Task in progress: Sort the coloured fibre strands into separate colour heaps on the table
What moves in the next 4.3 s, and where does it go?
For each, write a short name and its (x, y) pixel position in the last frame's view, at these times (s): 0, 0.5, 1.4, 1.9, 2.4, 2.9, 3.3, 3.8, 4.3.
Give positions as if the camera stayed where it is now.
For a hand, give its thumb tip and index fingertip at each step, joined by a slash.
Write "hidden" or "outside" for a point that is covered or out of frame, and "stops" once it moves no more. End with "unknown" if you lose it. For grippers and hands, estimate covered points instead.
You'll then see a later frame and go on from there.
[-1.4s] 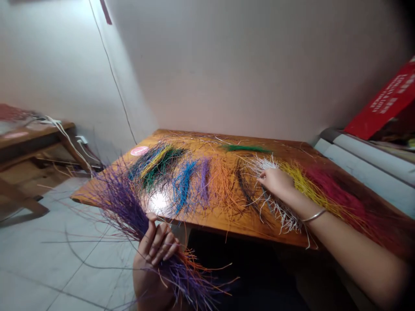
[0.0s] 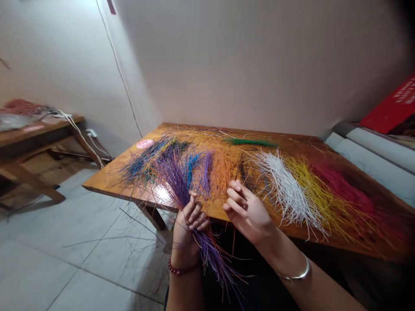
bundle of purple and orange fibre strands: (189, 212) (193, 212) (176, 210) (169, 213) (173, 208) (186, 207) (184, 206) (182, 207) (187, 204)
left hand: (194, 197)/(195, 198) (198, 196)/(201, 198) (182, 198)/(182, 197) (174, 199)/(174, 198) (178, 196)/(180, 197) (192, 194)/(193, 194) (190, 193)/(191, 194) (187, 193)/(188, 194) (194, 191)/(196, 193)
right hand: (236, 178)/(237, 193) (204, 204)/(205, 204) (292, 144)/(314, 160) (229, 156)/(234, 155) (231, 155)/(234, 154) (201, 208)/(195, 205) (250, 176)/(248, 175) (264, 174)/(266, 174) (196, 238)/(196, 227)

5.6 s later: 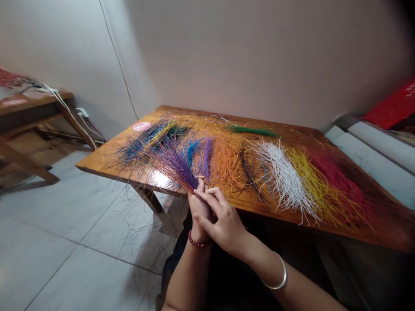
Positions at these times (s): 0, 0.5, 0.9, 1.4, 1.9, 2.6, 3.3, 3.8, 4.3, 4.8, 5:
bundle of purple and orange fibre strands: hidden (193, 186) (196, 184) (198, 186) (196, 186) (158, 197) (148, 206) (153, 203) (161, 201) (168, 199) (165, 198)
right hand: (197, 217)/(195, 191) (214, 201)/(207, 201) (219, 191)/(214, 194) (242, 187)/(244, 198) (273, 180)/(297, 195) (291, 146)/(308, 151) (221, 124)/(231, 127) (215, 124)/(211, 133) (216, 137)/(214, 133) (198, 150)/(199, 150) (204, 122)/(205, 125)

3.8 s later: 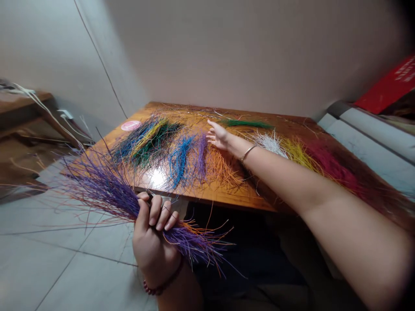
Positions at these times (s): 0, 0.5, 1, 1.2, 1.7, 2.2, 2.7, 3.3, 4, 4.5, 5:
bundle of purple and orange fibre strands: (144, 212) (153, 209) (160, 206) (157, 205) (157, 208) (157, 205) (156, 208) (147, 213) (135, 224) (149, 212) (178, 193)
single orange fibre strand: (212, 207) (212, 207) (212, 207) (212, 207) (212, 207) (212, 207) (212, 207) (212, 207) (214, 209) (222, 176) hidden
left hand: (145, 199)/(147, 202) (156, 194)/(158, 197) (165, 192)/(168, 195) (161, 191)/(165, 194) (161, 193)/(163, 196) (162, 192)/(163, 195) (162, 193)/(163, 196) (151, 199)/(152, 203) (139, 210)/(140, 212) (153, 197)/(155, 200) (185, 181)/(187, 184)
right hand: (208, 120)/(204, 129) (209, 133)/(207, 129) (191, 147)/(193, 148) (195, 117)/(196, 121) (270, 43)/(254, 72) (255, 87)/(251, 91) (267, 168)/(266, 170) (265, 173)/(264, 161) (218, 208)/(212, 205) (225, 177)/(221, 176) (224, 205)/(218, 197)

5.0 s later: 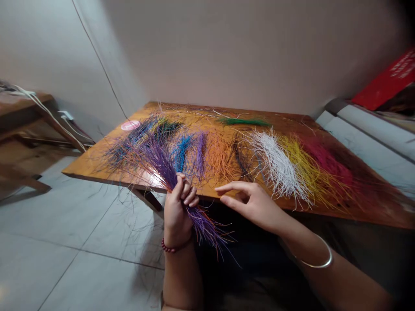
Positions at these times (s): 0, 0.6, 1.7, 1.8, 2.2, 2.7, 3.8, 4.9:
bundle of purple and orange fibre strands: (176, 188) (199, 186) (211, 182) (212, 182) (213, 182) (214, 181) (178, 180) (167, 187)
left hand: (183, 177)/(184, 180) (210, 179)/(211, 183) (220, 174)/(218, 188) (222, 175)/(219, 188) (221, 175)/(223, 186) (219, 173)/(225, 180) (188, 175)/(193, 191) (177, 178)/(181, 190)
right hand: (221, 199)/(215, 192) (225, 188)/(221, 186) (225, 173)/(224, 172) (225, 173)/(223, 173) (227, 175)/(224, 174) (245, 171)/(240, 171) (365, 165)/(369, 182) (307, 152)/(323, 161)

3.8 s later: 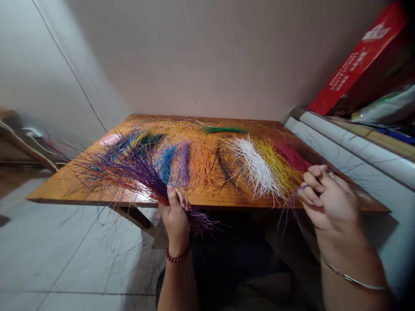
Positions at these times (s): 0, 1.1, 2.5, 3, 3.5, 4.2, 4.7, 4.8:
bundle of purple and orange fibre strands: (162, 194) (151, 202) (212, 152) (212, 156) (209, 155) (207, 155) (214, 158) (215, 158)
left hand: (172, 187)/(178, 203) (160, 192)/(165, 204) (226, 145)/(218, 155) (225, 150)/(215, 158) (220, 149)/(217, 155) (219, 148)/(215, 155) (228, 152)/(221, 159) (230, 155)/(220, 160)
right hand: (316, 164)/(321, 178) (272, 157)/(285, 164) (232, 136)/(220, 138) (229, 143)/(224, 144) (250, 126)/(245, 128) (240, 159)/(240, 159) (231, 147)/(223, 145) (228, 149)/(221, 149)

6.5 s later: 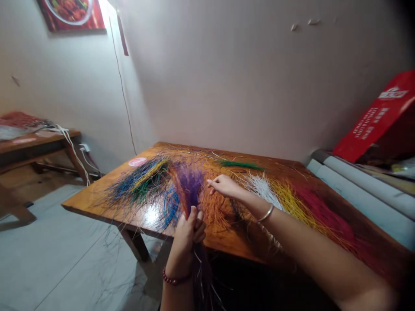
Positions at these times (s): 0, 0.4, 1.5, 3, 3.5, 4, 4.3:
bundle of purple and orange fibre strands: (191, 214) (223, 211) (239, 224) (238, 224) (221, 225) (200, 226) (186, 227)
single blue fibre strand: hidden hidden (249, 212) (285, 209) (280, 223) (274, 229) (311, 191)
left hand: (194, 208)/(195, 215) (232, 211)/(226, 217) (244, 220)/(245, 243) (247, 219)/(242, 230) unknown
right hand: (203, 184)/(208, 193) (225, 204)/(228, 212) (247, 212)/(247, 213) (286, 215)/(278, 218) (282, 225)/(275, 218) (273, 227)/(264, 235) (296, 166)/(301, 185)

